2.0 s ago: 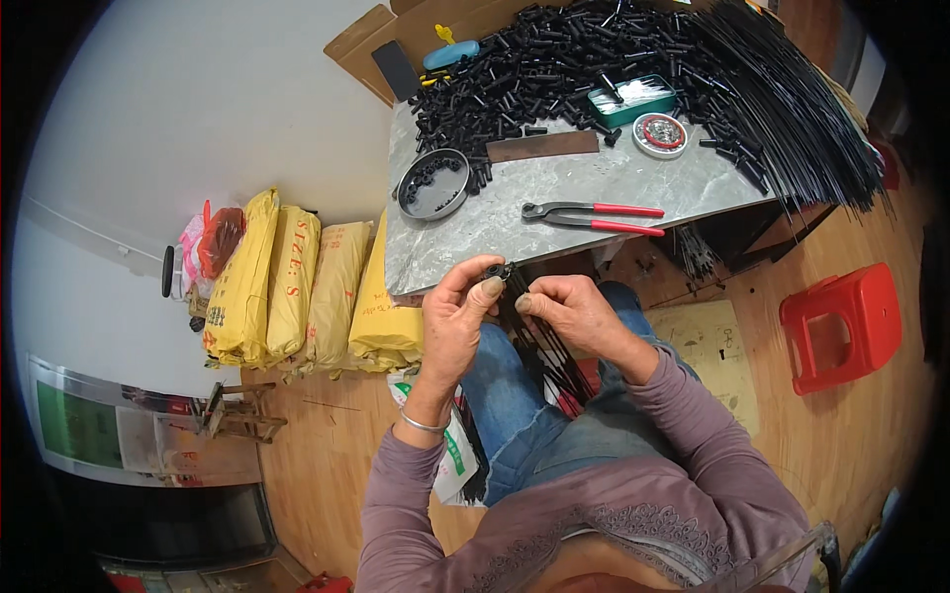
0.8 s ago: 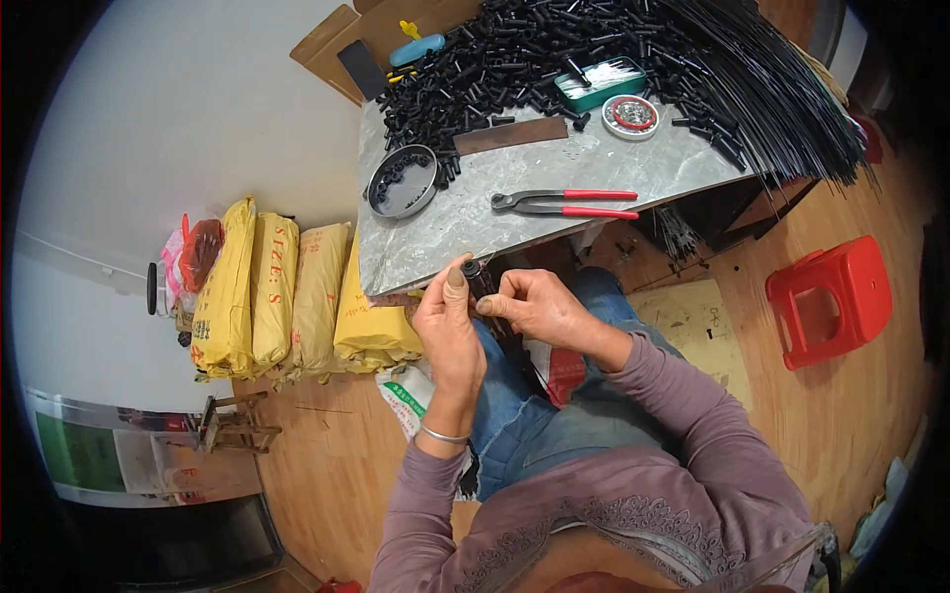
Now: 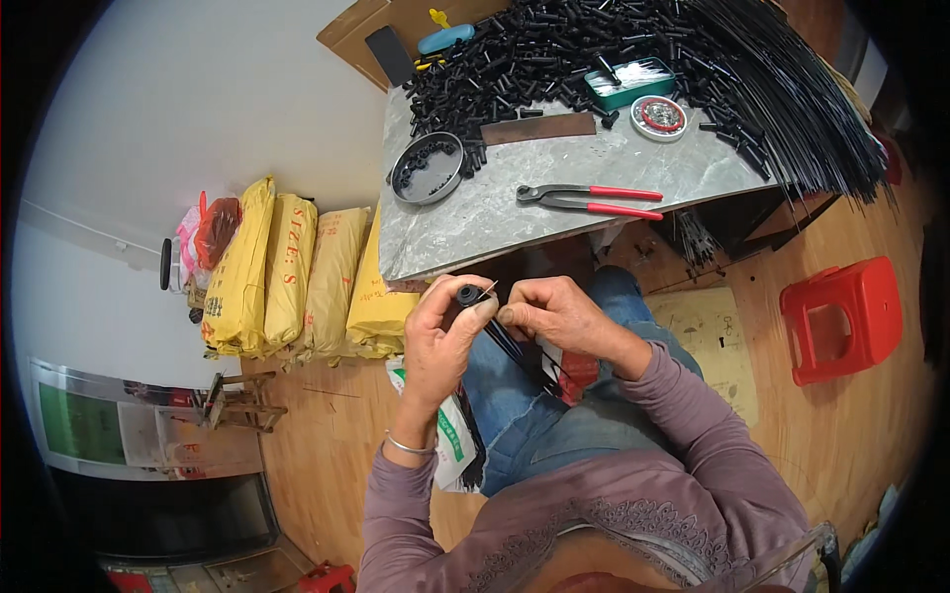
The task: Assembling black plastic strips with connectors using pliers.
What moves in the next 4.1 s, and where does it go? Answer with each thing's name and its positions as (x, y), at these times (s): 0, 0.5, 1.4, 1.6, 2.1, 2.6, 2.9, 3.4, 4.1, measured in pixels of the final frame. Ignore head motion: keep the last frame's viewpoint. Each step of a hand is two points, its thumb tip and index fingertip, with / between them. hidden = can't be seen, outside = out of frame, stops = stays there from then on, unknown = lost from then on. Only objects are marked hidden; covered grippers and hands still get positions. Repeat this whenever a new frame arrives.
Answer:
red-handled pliers: (588, 199) (588, 199) (588, 199) (588, 199) (588, 199) (576, 182) (557, 278) (560, 333) (552, 305)
bundle of black strips with connector: (508, 341) (505, 358) (499, 362) (503, 356) (499, 362) (497, 363) (496, 360) (494, 366) (479, 324)
left hand: (487, 303)/(483, 290) (493, 332)/(496, 327) (421, 300)/(476, 316) (428, 292)/(481, 316) (440, 295)/(485, 308) (429, 290)/(497, 297) (432, 282)/(497, 291) (436, 283)/(496, 295) (434, 294)/(500, 309)
right hand: (502, 312)/(517, 322) (500, 332)/(524, 336) (477, 298)/(496, 301) (484, 287)/(497, 295) (598, 204)/(608, 187) (592, 205)/(601, 190) (589, 282)/(583, 258) (577, 352)/(573, 340) (572, 326)/(568, 314)

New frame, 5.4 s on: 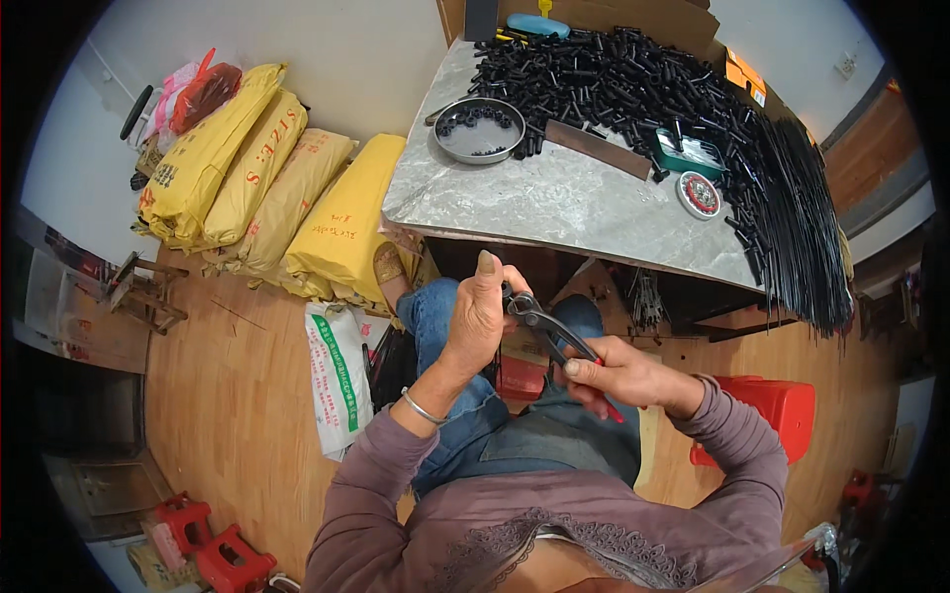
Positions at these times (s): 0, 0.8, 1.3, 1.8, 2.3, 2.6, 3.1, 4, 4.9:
red-handled pliers: (570, 350) (702, 179) (723, 156) (576, 263) (493, 280) (497, 279) (505, 277) (487, 299) (531, 343)
bundle of black strips with connector: (503, 314) (518, 346) (536, 337) (511, 337) (473, 315) (477, 315) (481, 315) (468, 361) (479, 367)
left hand: (479, 254)/(521, 306) (488, 245)/(532, 293) (500, 248)/(550, 282) (474, 295)/(528, 271) (440, 289)/(494, 268) (449, 283)/(498, 266) (453, 281)/(502, 268) (423, 272)/(482, 292) (455, 275)/(498, 315)
right hand: (565, 370)/(565, 385) (705, 191)/(707, 190) (700, 174)/(704, 184) (544, 270)/(536, 297) (484, 284)/(483, 298) (486, 285)/(486, 296) (493, 286)/(492, 296) (493, 332)/(477, 309) (541, 367)/(550, 354)

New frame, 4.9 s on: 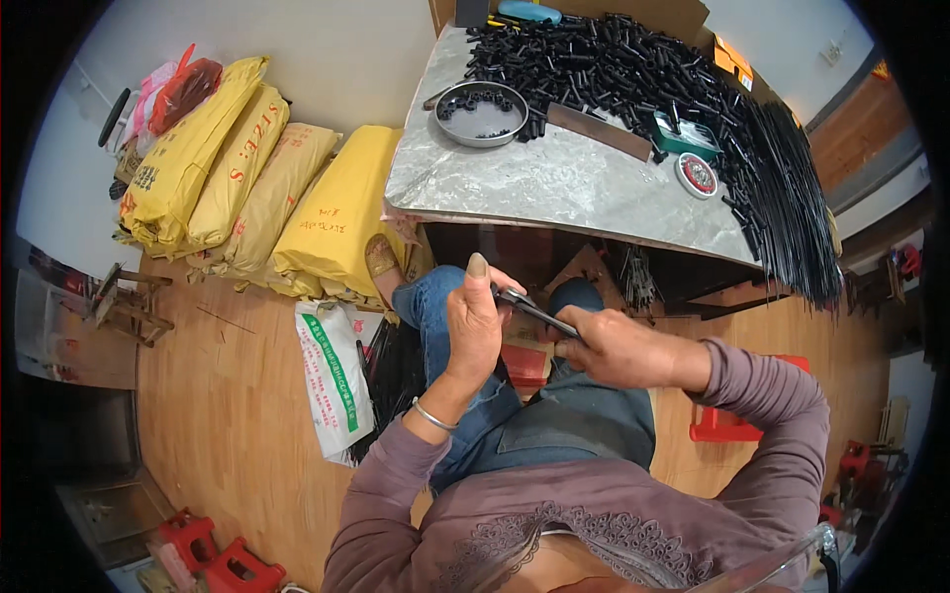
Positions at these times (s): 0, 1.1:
red-handled pliers: (561, 325) (592, 179)
bundle of black strips with connector: (500, 356) (239, 299)
left hand: (472, 262)/(513, 301) (39, 324)/(53, 322)
right hand: (563, 351)/(568, 337) (586, 195)/(602, 176)

